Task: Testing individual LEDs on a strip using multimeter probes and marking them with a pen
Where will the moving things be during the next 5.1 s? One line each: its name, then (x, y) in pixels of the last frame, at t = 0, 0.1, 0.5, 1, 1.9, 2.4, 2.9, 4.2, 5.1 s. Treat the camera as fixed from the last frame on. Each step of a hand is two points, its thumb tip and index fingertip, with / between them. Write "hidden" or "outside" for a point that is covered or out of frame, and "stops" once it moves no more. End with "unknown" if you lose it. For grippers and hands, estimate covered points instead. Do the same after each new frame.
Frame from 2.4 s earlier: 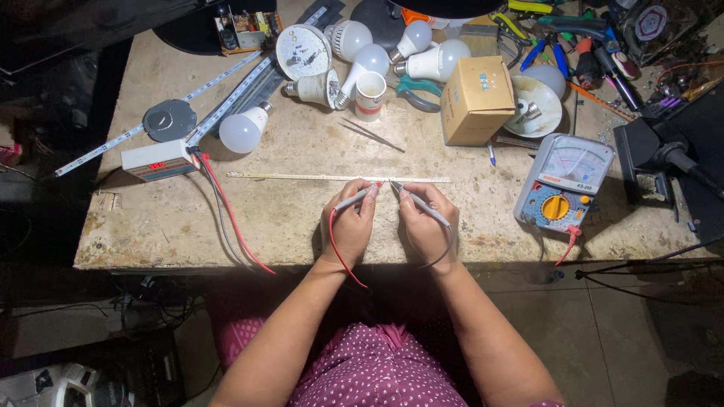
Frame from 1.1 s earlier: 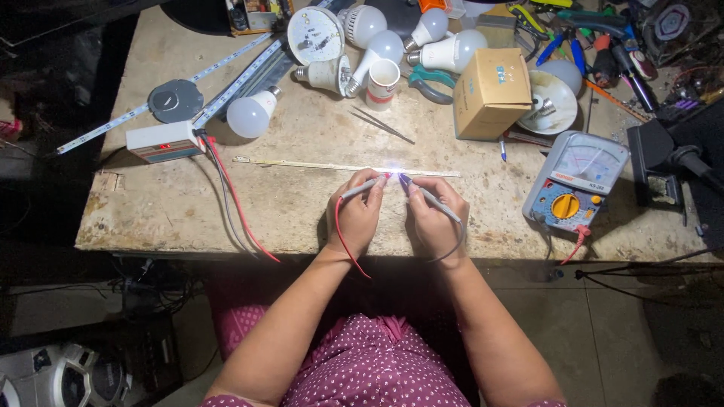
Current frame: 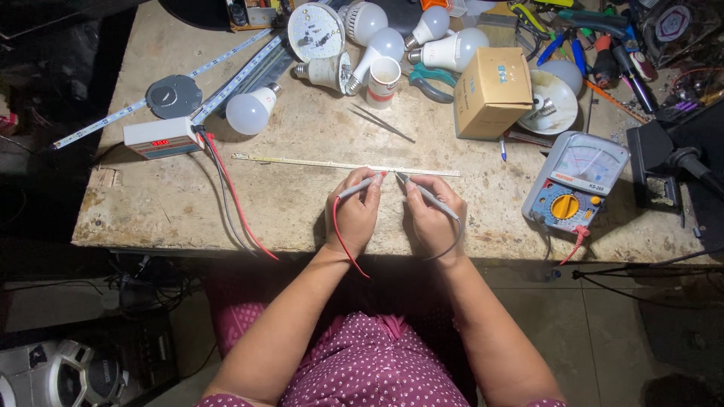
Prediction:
grey test probe with red tip and red lead: (359, 187) (358, 187) (359, 186) (358, 185) (346, 179) (346, 180) (342, 182) (349, 184) (357, 184)
left hand: (378, 178)/(375, 176) (378, 177)/(376, 176) (379, 178)/(376, 176) (380, 176)/(376, 174) (371, 176)/(367, 171) (370, 174)/(368, 169) (360, 173)/(358, 168) (372, 182)/(368, 176) (373, 179)/(377, 166)

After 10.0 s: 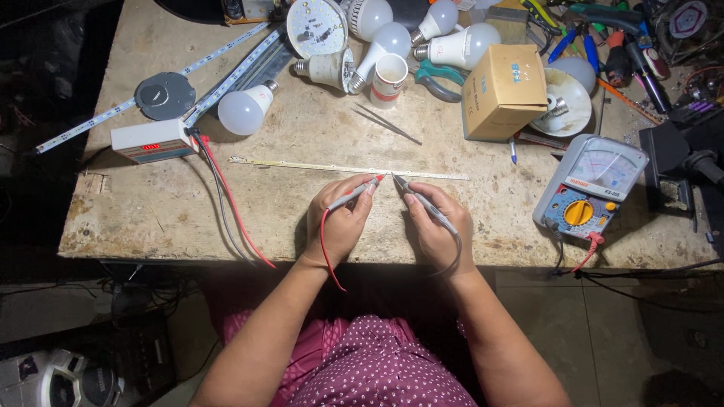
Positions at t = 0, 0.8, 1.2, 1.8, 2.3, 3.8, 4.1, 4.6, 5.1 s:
grey test probe with red tip and red lead: (353, 193) (355, 193) (367, 197) stops
thin white LED strip: (348, 168) (348, 168) (360, 167) (361, 168) (361, 168) (362, 169) (368, 167) stops
left hand: (371, 186)/(374, 176) (374, 186)/(376, 177) (384, 192)/(387, 179) stops

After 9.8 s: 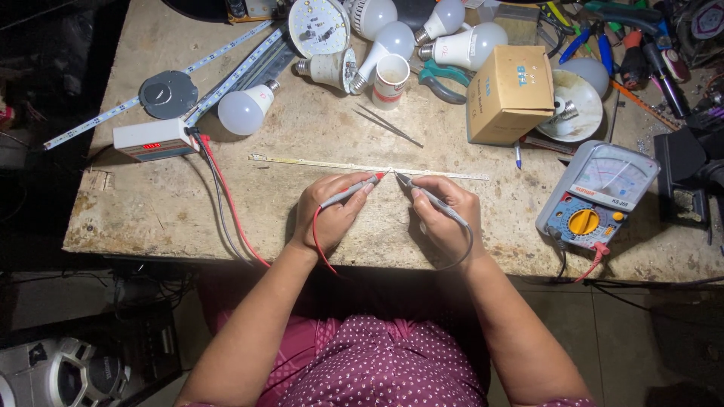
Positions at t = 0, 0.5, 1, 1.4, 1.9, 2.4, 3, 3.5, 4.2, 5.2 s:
grey test probe with black tip and dark lead: (434, 200) (434, 198) (432, 200) (416, 212) (422, 208) stops
right hand: (417, 192)/(413, 183) (417, 194)/(413, 183) (416, 194)/(411, 185) (404, 201)/(402, 193) (407, 197)/(406, 187) stops

